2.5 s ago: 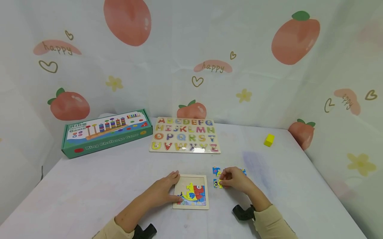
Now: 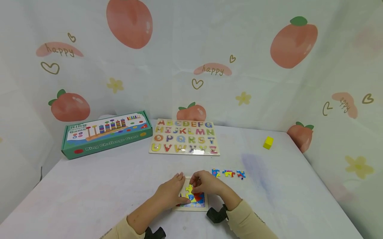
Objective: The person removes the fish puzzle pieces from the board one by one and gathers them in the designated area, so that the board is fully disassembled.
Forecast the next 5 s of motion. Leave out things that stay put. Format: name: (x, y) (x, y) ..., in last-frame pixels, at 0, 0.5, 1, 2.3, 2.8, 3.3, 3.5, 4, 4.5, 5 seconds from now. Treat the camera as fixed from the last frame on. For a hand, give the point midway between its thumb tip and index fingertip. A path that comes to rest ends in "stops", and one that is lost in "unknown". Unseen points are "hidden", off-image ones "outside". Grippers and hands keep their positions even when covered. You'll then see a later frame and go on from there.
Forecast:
yellow fish-body puzzle piece: (190, 189) (190, 189) (190, 188) (222, 185) (229, 185) (231, 184) (230, 184) (230, 184) (230, 186) (230, 188)
right hand: (189, 191) (189, 190) (189, 187) (223, 183) (229, 181) (231, 183) (231, 184) (230, 185) (230, 185) (224, 181)

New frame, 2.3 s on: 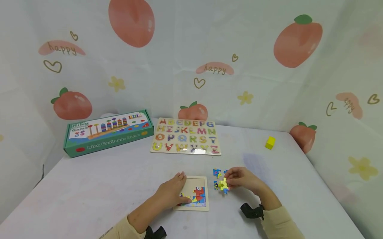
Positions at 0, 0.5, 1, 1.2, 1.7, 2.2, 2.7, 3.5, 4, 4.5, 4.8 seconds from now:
yellow fish-body puzzle piece: (223, 185) (230, 185) (232, 184) (232, 184) (232, 184) (231, 186) stops
right hand: (224, 183) (230, 181) (232, 183) (232, 184) (232, 185) (232, 186) (225, 182) (196, 190) (196, 191) (200, 190) (202, 186)

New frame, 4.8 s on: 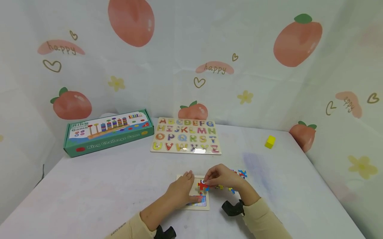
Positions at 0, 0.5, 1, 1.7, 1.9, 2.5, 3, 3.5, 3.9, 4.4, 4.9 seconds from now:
red puzzle piece with white spot: (203, 185) (224, 185) (242, 185) (244, 186) stops
right hand: (203, 185) (223, 183) (243, 184) (245, 185) (245, 186) (245, 186) (244, 185) (227, 182) (200, 184) (183, 193) (180, 199)

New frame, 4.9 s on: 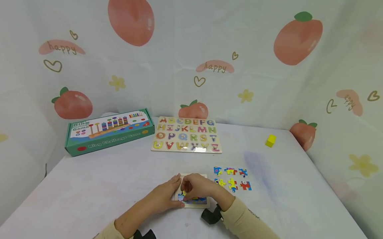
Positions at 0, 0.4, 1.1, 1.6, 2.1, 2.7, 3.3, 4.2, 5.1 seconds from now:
light blue corner puzzle piece with yellow tip: (181, 197) (182, 196) (184, 196) (196, 194) (208, 195) (219, 199) stops
right hand: (181, 197) (182, 197) (183, 192) (195, 190) (208, 192) (217, 195) (220, 197) (221, 198) (202, 192)

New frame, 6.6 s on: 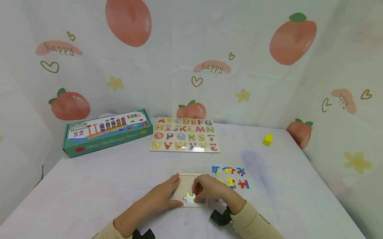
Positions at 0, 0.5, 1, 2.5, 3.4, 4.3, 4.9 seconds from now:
yellow and blue fish-belly puzzle piece: (190, 198) (190, 197) (191, 197) (213, 194) (231, 195) stops
right hand: (192, 199) (192, 198) (192, 198) (215, 194) (234, 194) stops

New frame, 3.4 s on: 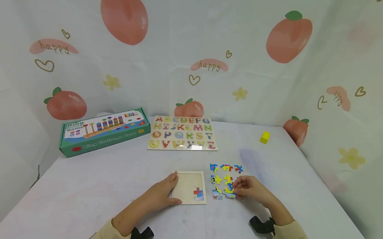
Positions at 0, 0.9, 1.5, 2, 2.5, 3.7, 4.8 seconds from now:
right hand: (232, 192) (232, 194) (233, 194) (232, 194) (233, 198) (205, 191) (197, 194)

